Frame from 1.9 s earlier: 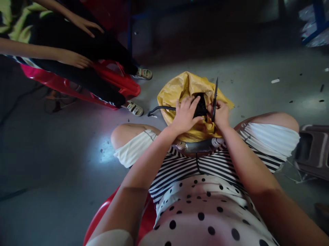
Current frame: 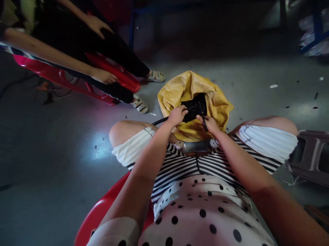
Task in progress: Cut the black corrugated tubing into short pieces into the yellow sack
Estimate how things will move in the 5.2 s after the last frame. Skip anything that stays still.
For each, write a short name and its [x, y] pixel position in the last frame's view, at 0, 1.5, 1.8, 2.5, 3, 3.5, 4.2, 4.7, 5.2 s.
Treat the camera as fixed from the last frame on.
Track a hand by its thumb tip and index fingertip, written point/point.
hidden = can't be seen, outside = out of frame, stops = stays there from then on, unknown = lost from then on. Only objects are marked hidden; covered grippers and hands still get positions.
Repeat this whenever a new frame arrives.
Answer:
black-handled scissors: [203, 120] [198, 125] stops
left hand: [187, 111]/[188, 111] [187, 113]/[187, 112] [189, 115]/[190, 113] [187, 118]/[188, 117] [187, 114]/[188, 113] [188, 118]/[190, 116] [184, 118]/[186, 116] [189, 116]/[190, 115] [188, 117]/[189, 115]
right hand: [196, 115]/[201, 123] [192, 124]/[198, 129] stops

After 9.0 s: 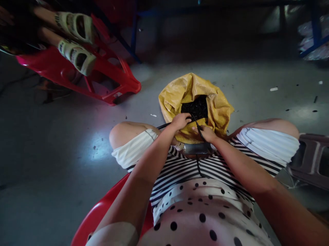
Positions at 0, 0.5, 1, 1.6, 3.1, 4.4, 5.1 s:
black-handled scissors: [198, 128] [198, 128] [212, 118] [198, 126] stops
right hand: [192, 127]/[198, 132] [193, 128]/[199, 134] [205, 116]/[203, 121] [192, 127]/[199, 131] [196, 129]/[200, 131] [191, 126]/[196, 132] [192, 127]/[199, 133]

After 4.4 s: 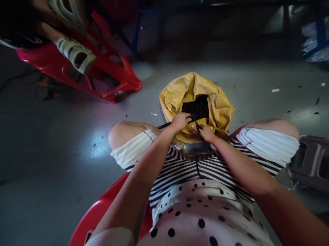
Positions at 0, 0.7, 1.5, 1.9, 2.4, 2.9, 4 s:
left hand: [190, 119]/[192, 116] [191, 123]/[192, 121] [187, 111]/[189, 108] [190, 116]/[193, 113] [191, 117]/[193, 114] [191, 119]/[193, 116] [188, 112]/[189, 108]

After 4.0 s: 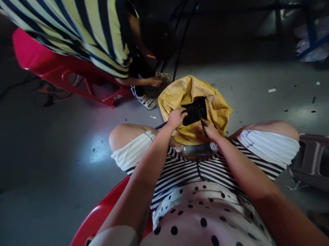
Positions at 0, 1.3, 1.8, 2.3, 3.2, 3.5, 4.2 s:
black corrugated tube: [164, 124] [169, 124] [171, 125] [164, 124] [167, 122] [167, 122] [165, 124]
left hand: [186, 114]/[187, 111] [191, 121]/[192, 118] [194, 125]/[195, 123] [186, 115]/[188, 112] [189, 119]/[191, 115] [187, 120]/[190, 117] [185, 120]/[187, 117]

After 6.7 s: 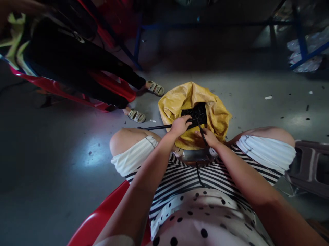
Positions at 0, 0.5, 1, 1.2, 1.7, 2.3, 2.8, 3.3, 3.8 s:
left hand: [190, 122]/[192, 118] [190, 126]/[192, 122] [187, 126]/[189, 123] [188, 125]/[189, 121] [189, 123]/[190, 120] [191, 124]/[191, 120] [190, 127]/[191, 124] [195, 133]/[197, 130] [187, 119]/[188, 117]

